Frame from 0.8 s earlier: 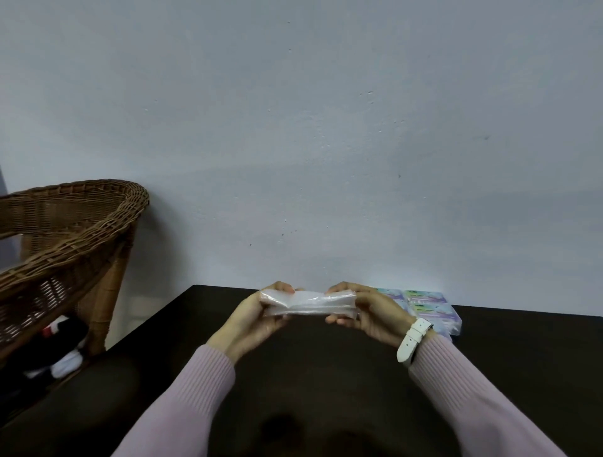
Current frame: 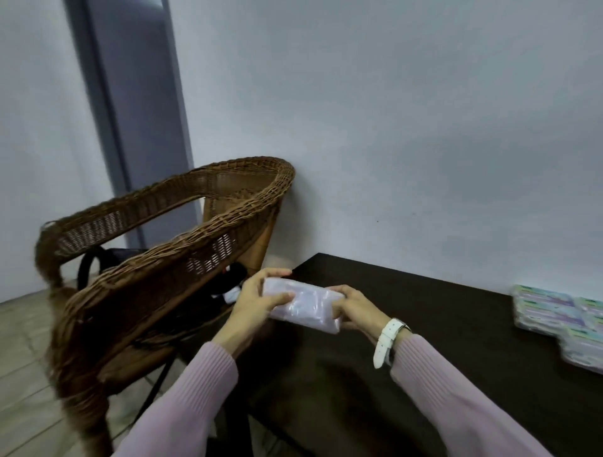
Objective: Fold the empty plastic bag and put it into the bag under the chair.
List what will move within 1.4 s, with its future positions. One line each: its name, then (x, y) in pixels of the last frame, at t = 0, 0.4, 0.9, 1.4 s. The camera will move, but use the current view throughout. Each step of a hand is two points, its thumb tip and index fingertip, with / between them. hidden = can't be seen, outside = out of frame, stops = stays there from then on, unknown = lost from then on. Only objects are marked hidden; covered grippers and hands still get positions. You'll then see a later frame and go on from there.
folded clear plastic bag: (303, 304) (178, 347) (150, 454) hidden
left hand: (294, 295)/(292, 273) (169, 336)/(163, 320) (139, 448)/(140, 427) outside
right hand: (333, 314)/(320, 293) (213, 377)/(221, 341) (222, 389)/(214, 344) (221, 392)/(212, 346)

